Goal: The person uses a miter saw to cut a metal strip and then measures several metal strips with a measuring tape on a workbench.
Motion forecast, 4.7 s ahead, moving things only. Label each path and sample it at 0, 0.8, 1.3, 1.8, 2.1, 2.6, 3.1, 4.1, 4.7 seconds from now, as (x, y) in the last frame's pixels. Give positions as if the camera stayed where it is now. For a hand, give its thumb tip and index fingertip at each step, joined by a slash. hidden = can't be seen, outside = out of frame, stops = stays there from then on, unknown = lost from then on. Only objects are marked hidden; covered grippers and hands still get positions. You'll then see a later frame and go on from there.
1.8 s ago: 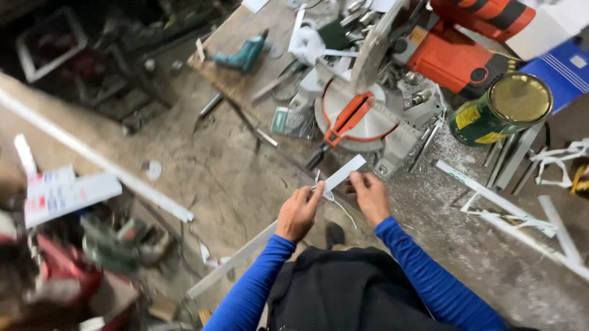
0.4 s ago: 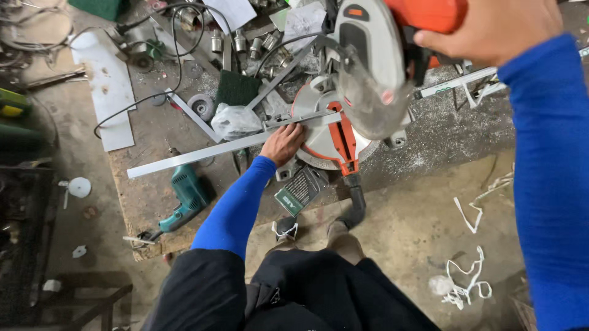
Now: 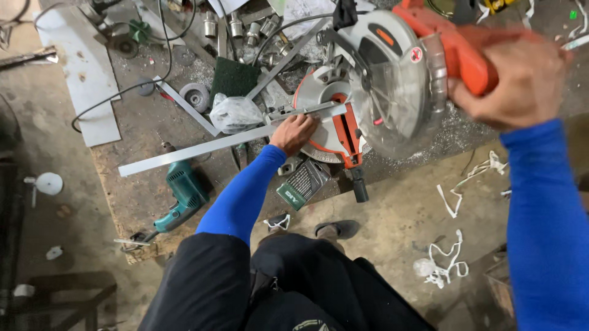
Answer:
aluminum strip: (232, 141) (232, 134) (231, 133) (230, 133) (230, 132) (229, 132) (231, 130) stops
left hand: (306, 131)/(315, 117) (305, 130)/(316, 113) (304, 129)/(316, 111) (305, 126)/(316, 110) (305, 124)/(315, 110) (305, 124)/(315, 108) (307, 123)/(316, 107) stops
right hand: (455, 81)/(470, 67) (448, 116)/(467, 104) (447, 116)/(466, 115) (440, 128)/(459, 124) (433, 126)/(457, 122) (430, 129)/(455, 123) (437, 132)/(456, 126) (432, 127)/(462, 123) (436, 133)/(456, 127)

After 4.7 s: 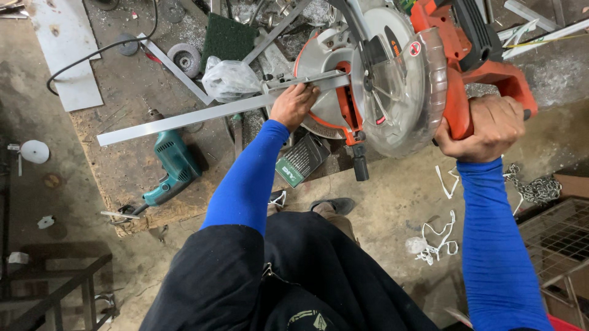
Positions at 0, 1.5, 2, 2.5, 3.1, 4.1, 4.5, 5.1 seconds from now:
right hand: (445, 120)/(465, 113) (435, 121)/(462, 115) (442, 115)/(468, 110) (436, 117)/(462, 112) (435, 122)/(460, 115) (426, 128)/(451, 116) (422, 127)/(449, 119) (447, 106)/(474, 102)

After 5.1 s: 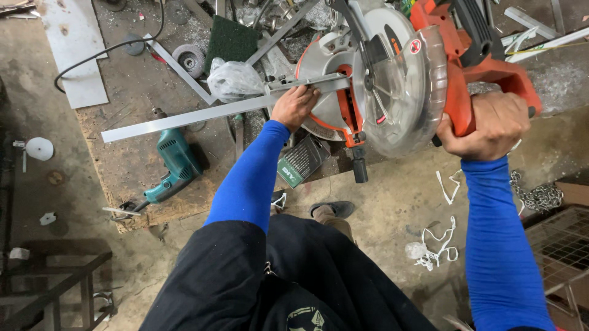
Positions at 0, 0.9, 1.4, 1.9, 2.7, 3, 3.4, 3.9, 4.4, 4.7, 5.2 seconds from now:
right hand: (444, 116)/(470, 112) (438, 122)/(461, 118) (439, 121)/(457, 121) (437, 120)/(461, 117) (434, 125)/(457, 121) (438, 120)/(461, 116) (438, 118)/(460, 117) (434, 123)/(458, 119) (433, 124)/(457, 116) (430, 125)/(456, 117) (424, 124)/(452, 115)

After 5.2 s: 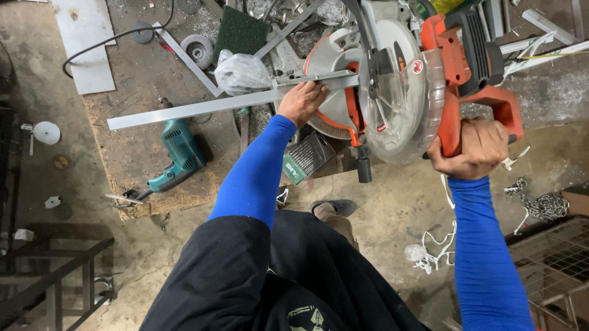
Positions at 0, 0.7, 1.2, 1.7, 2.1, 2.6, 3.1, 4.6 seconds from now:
aluminum strip: (233, 103) (219, 109) (241, 151) (423, 273) (567, 300) outside outside outside
orange miter saw: (402, 87) (388, 91) (393, 79) (378, 67) stops
left hand: (315, 101)/(327, 84) (303, 110)/(305, 102) (276, 140)/(290, 117) (431, 267)/(442, 258) (557, 306)/(586, 297) outside outside outside/(586, 54)
right hand: (432, 134)/(461, 126) (423, 151)/(453, 130) (469, 152)/(489, 136) (550, 229)/(533, 214) outside outside outside outside

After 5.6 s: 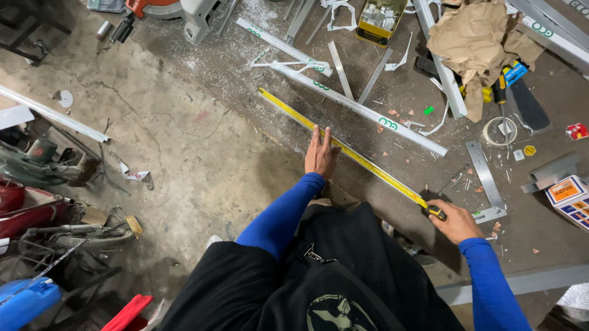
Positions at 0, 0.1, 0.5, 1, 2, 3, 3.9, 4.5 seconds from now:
aluminum strip: (344, 147) (344, 148) (345, 150) (346, 148) (337, 140) (348, 147) (336, 145) (329, 145)
left hand: (339, 148)/(327, 127) (338, 149)/(327, 127) (339, 147)/(328, 127) (344, 157)/(339, 137) (346, 163)/(348, 139) (342, 152)/(341, 134) (292, 108)/(270, 93) (285, 109)/(261, 93)

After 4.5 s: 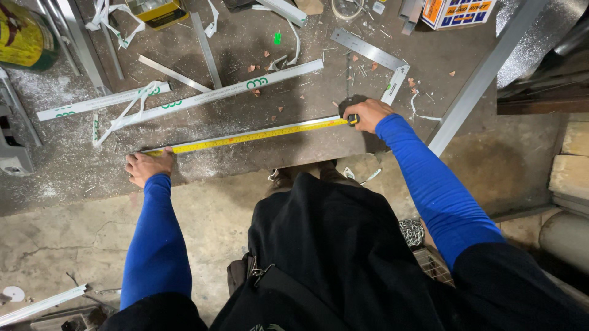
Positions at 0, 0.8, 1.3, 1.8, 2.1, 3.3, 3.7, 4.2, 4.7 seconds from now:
aluminum strip: (241, 134) (238, 146) (234, 130) (234, 130) (234, 130) (236, 134) stops
yellow tape measure: (352, 117) (343, 70) stops
aluminum strip: (480, 78) (480, 78) (481, 79) outside (251, 152) (221, 152) (221, 152) (220, 151) (225, 150)
left hand: (169, 149)/(135, 156) (270, 154)/(256, 140) (288, 148)/(279, 133) (244, 148)/(234, 141) (168, 162)/(166, 162) (141, 162)/(131, 162) (135, 162)/(129, 163) stops
right hand: (359, 127)/(347, 117) (418, 92)/(427, 86) (441, 108)/(479, 116) (393, 92)/(404, 81) (277, 154)/(271, 141) (247, 152)/(243, 130) stops

